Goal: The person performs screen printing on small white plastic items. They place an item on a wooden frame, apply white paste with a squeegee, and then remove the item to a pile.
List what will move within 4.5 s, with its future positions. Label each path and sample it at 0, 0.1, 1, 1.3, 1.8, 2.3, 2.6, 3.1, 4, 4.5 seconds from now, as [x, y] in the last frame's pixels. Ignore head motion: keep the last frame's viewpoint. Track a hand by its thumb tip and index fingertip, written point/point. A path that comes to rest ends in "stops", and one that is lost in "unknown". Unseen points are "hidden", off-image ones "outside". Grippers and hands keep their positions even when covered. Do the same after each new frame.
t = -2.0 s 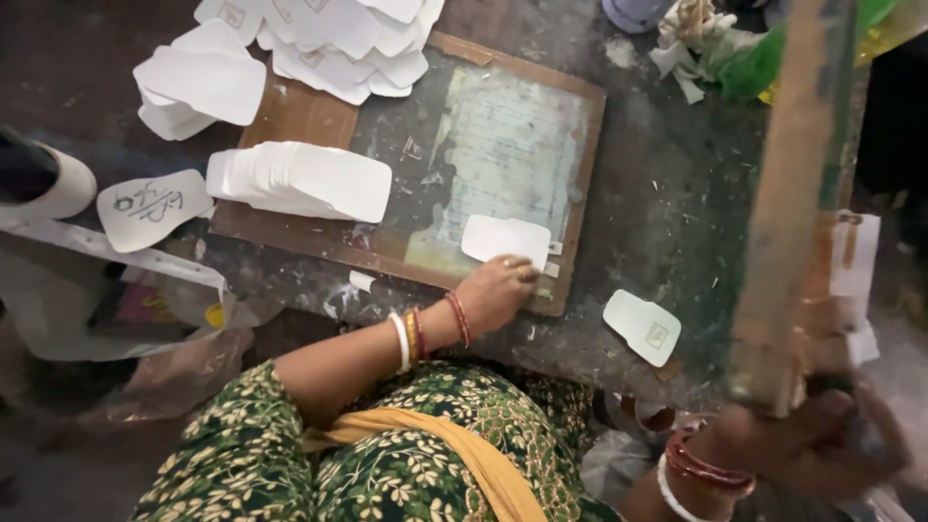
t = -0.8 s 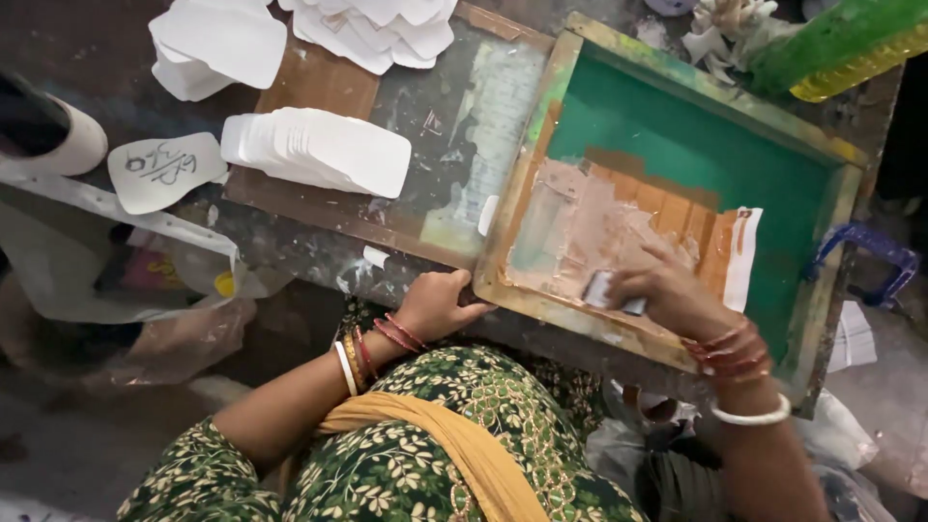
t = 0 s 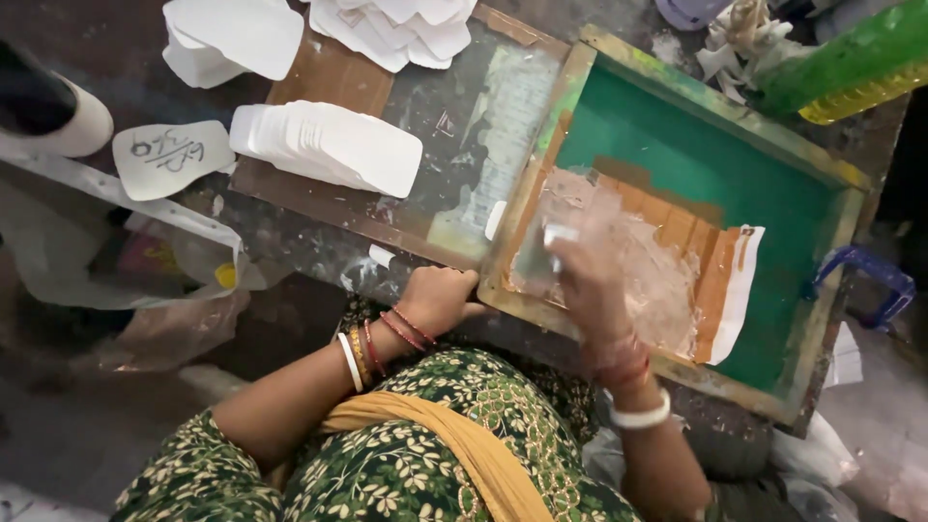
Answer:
wooden screen printing frame with green mesh: [674, 225] [675, 227] [826, 210] [800, 211] [834, 226] [837, 228] [841, 234] [839, 223] [686, 219] [763, 204]
small squeegee: [560, 239] [550, 280] [840, 387] [818, 373] [847, 377] [843, 375] [858, 375] [850, 369] [560, 233] [705, 334]
fanned stack of blank white pieces: [326, 146] [326, 146] [326, 146] [330, 174] [357, 163] stops
white plastic piece: hidden hidden hidden hidden [491, 208] [486, 203] [535, 207] [531, 232] [498, 216] [498, 216]
left hand: [486, 311]/[461, 294] [489, 313]/[461, 296] [414, 82]/[404, 81] [374, 160]/[352, 115] [495, 271]/[506, 250] [490, 236]/[488, 234] [549, 259]/[569, 241] [552, 282]/[562, 274] [482, 306]/[464, 288] [556, 305]/[576, 277]
right hand: [559, 262]/[551, 245] [550, 312]/[539, 287] [834, 440]/[859, 433] [823, 426]/[845, 423] [860, 434]/[883, 431] [870, 431]/[870, 433] [874, 427]/[883, 431] [868, 417]/[871, 416] [560, 261]/[548, 244] [709, 359]/[732, 362]

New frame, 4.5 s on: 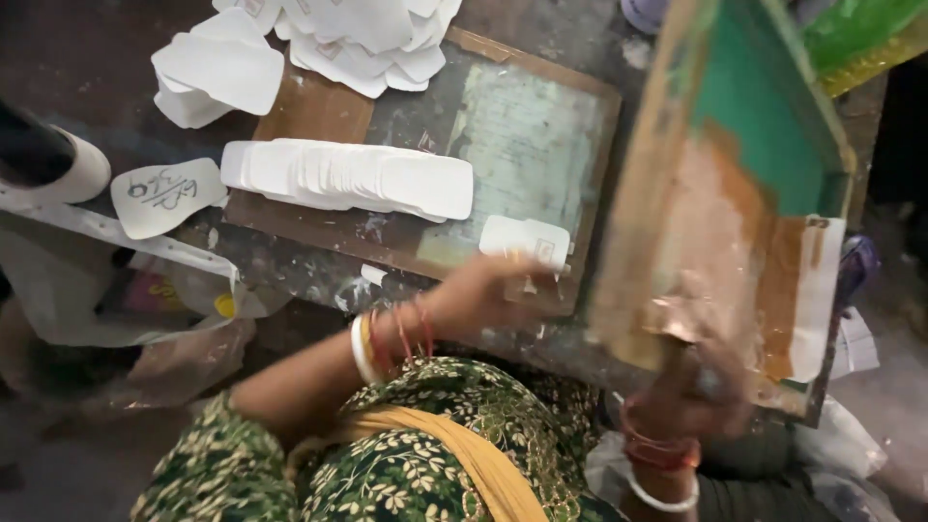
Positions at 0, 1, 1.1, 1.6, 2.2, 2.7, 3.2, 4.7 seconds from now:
wooden screen printing frame with green mesh: [732, 196] [842, 209] [828, 219] [842, 236] [668, 229] [655, 225] [768, 197] [841, 230]
small squeegee: [689, 326] [869, 368] [860, 377] [884, 373] [562, 280] [527, 294] [780, 343] [877, 375]
white plastic piece: hidden [482, 230] [506, 238] [523, 240] [483, 229] [483, 229] [534, 260] hidden
left hand: [542, 309]/[559, 279] [493, 278]/[502, 268] [525, 283]/[539, 267] [544, 289]/[559, 280] [497, 327]/[467, 300] [482, 325]/[452, 305] [511, 247]/[515, 222] [543, 292]/[556, 280]
right hand: [694, 351]/[718, 352] [879, 431]/[896, 438] [883, 433]/[904, 432] [891, 435]/outside [555, 271]/[557, 262] [532, 330]/[520, 302] [782, 394]/[800, 385] [894, 438]/[902, 441]

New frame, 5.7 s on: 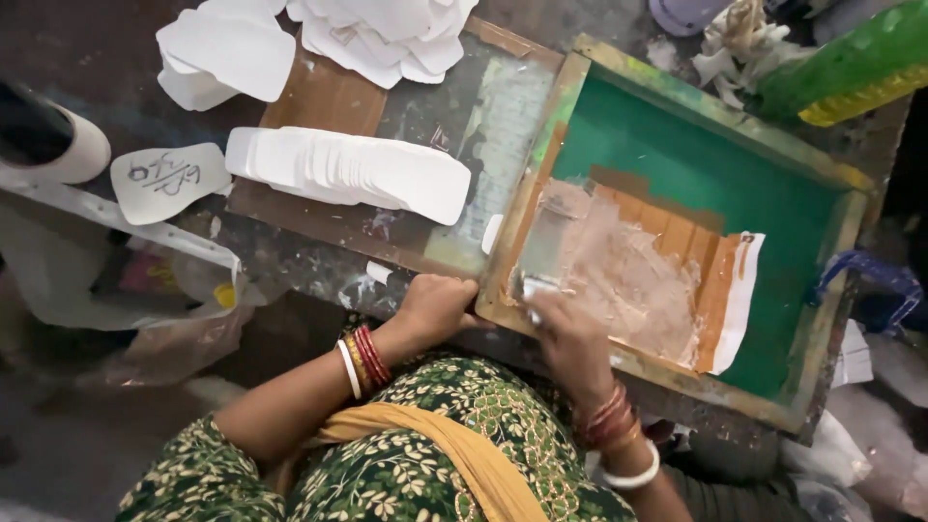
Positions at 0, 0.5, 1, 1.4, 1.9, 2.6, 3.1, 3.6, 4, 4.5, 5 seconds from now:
wooden screen printing frame with green mesh: [674, 235] [781, 209] [857, 221] [870, 235] [882, 243] [679, 248] [677, 219] [818, 207] [869, 227] [860, 233] [880, 249]
small squeegee: [538, 294] [786, 360] [895, 379] [902, 391] [917, 391] [572, 288] [539, 291] [815, 358] [905, 390] [880, 382] [909, 397]
white plastic piece: [493, 233] [532, 257] hidden hidden hidden hidden hidden hidden hidden hidden hidden
white plastic piece: hidden hidden hidden [468, 230] [533, 233] [498, 228] [498, 228] [551, 256] hidden hidden hidden
white plastic piece: hidden hidden hidden hidden hidden hidden hidden hidden hidden [506, 240] [554, 237]
left hand: [492, 327]/[463, 304] [516, 247]/[514, 215] [450, 191]/[440, 155] [492, 268]/[486, 265] [542, 281]/[562, 267] [503, 329]/[470, 308] [495, 315]/[462, 294] [523, 243]/[523, 214] [459, 141]/[443, 110] [516, 279]/[518, 267] [549, 285]/[570, 271]
right hand: [542, 322]/[530, 298] [792, 410]/[812, 411] [890, 449]/outside [907, 461]/[925, 456] [901, 443]/[912, 456] [569, 284]/[573, 275] [547, 327]/[533, 296] [832, 418]/[849, 409] [889, 466]/[923, 462] [883, 448]/[899, 445] [913, 466]/[927, 455]

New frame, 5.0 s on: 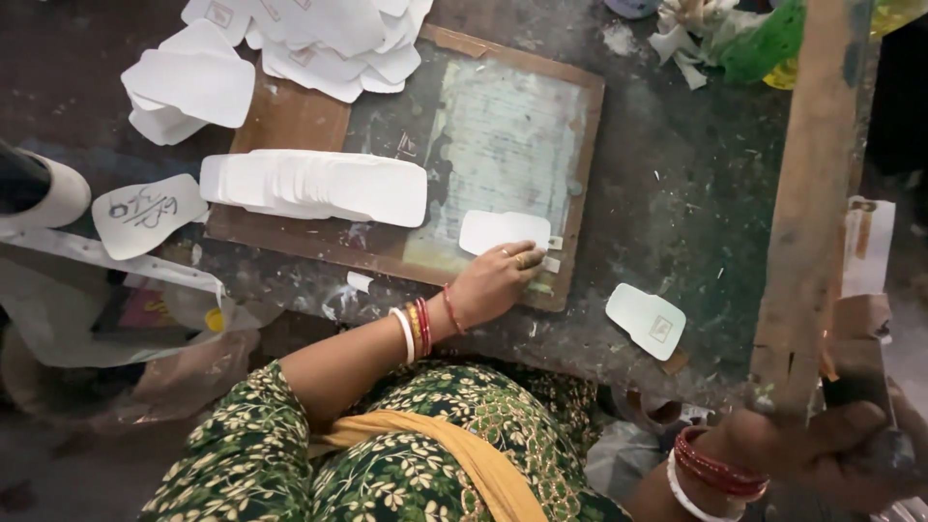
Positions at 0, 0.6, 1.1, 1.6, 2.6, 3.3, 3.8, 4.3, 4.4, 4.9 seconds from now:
wooden screen printing frame with green mesh: [815, 203] [658, 192] [636, 205] [694, 169] [788, 187] [793, 196] [648, 199] [638, 203] [634, 205] [630, 196]
small squeegee: [861, 345] [567, 303] [510, 250] [659, 303] [841, 338] [828, 336] [574, 290] [549, 289] [538, 273] [507, 275]
white plastic piece: [505, 232] [450, 231] [450, 231] [450, 231] hidden hidden hidden hidden hidden hidden
white plastic piece: hidden hidden hidden hidden [433, 235] [501, 232] [459, 227] stops
left hand: [522, 280]/[542, 264] [484, 288]/[490, 305] [468, 319]/[437, 307] [507, 302]/[521, 270] [458, 277]/[455, 271] [519, 280]/[537, 270] [480, 313]/[446, 300] [475, 327]/[436, 306] stops
right hand: [870, 414]/[887, 401] [567, 307]/[569, 291] [509, 271]/[504, 250] [669, 319]/[682, 321] [838, 403]/[864, 389] [840, 393]/[857, 394] [575, 290]/[577, 278] [549, 284]/[560, 279] [537, 272]/[544, 267] [511, 304]/[500, 282]

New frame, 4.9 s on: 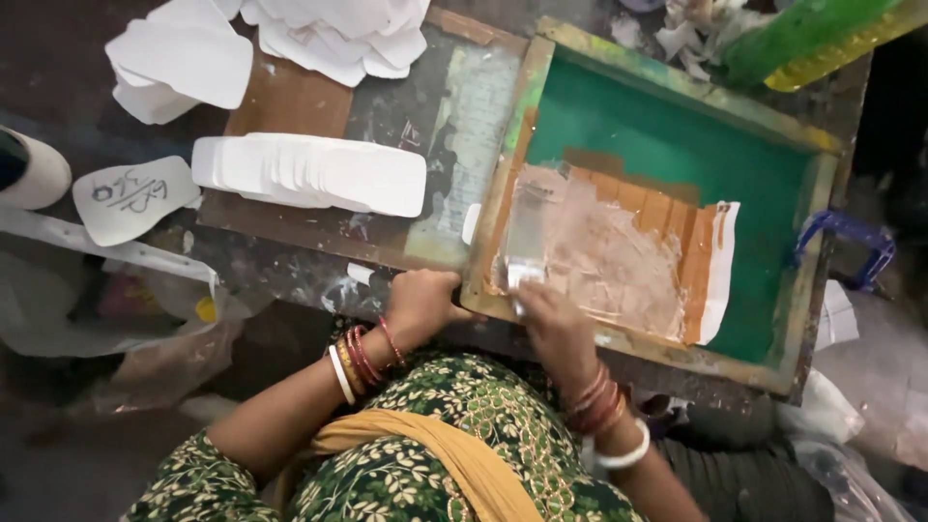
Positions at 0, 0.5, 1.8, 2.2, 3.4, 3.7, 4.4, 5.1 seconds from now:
wooden screen printing frame with green mesh: [650, 206] [729, 199] hidden [815, 196] [812, 182] [684, 211] [659, 215] [746, 207]
small squeegee: [523, 278] [666, 327] hidden [830, 374] [777, 333] [570, 282] [538, 285] [698, 330]
white plastic piece: [471, 222] [515, 246] outside outside outside hidden hidden hidden
white plastic piece: hidden hidden hidden [402, 204] [518, 231] [482, 224] [482, 224] [515, 250]
left hand: [484, 324]/[445, 299] [505, 242]/[500, 218] outside [434, 251]/[433, 217] [537, 285]/[553, 282] [506, 289]/[489, 283] [485, 324]/[463, 307] [492, 228]/[498, 220]
right hand: [526, 307]/[516, 285] [680, 348]/[694, 340] unknown

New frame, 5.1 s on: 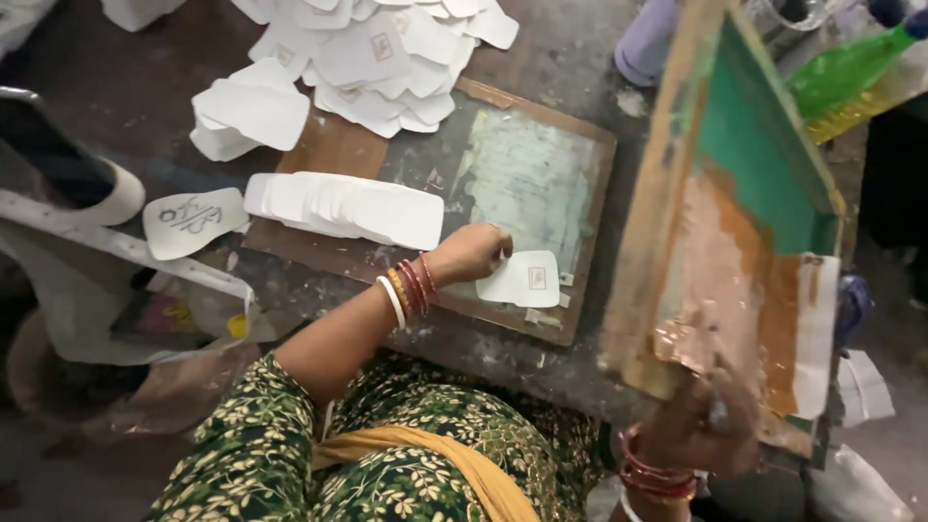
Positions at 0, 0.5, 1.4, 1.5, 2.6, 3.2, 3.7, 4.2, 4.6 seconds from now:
wooden screen printing frame with green mesh: [732, 239] [732, 217] [764, 240] [761, 241] [639, 251] [644, 259] [677, 239] [709, 221] [735, 230]
small squeegee: [693, 355] [725, 356] [780, 368] [780, 367] [541, 288] [533, 318] [615, 334] [707, 360] [756, 355]
white plastic piece: [519, 278] [362, 75] [362, 75] [362, 75] [362, 75] [362, 75] [362, 75] hidden hidden
white plastic piece: hidden [392, 221] [516, 266] [517, 268] [472, 261] stops
white plastic piece: hidden hidden hidden hidden hidden hidden hidden [382, 207] [444, 217]
left hand: [498, 259]/[504, 252] [430, 272]/[421, 238] [528, 313]/[543, 302] [531, 314]/[544, 304] [484, 345]/[453, 326] [479, 355]/[459, 333] [499, 237]/[498, 234] [413, 249]/[415, 228] [478, 254]/[473, 251]
right hand: [706, 380]/[721, 382] [729, 409]/[745, 402] [796, 421]/[808, 418] [792, 419]/[804, 416] [538, 289]/[535, 284] [537, 353]/[532, 331] [629, 357]/[642, 351] [711, 391]/[728, 384] [759, 403]/[780, 408]

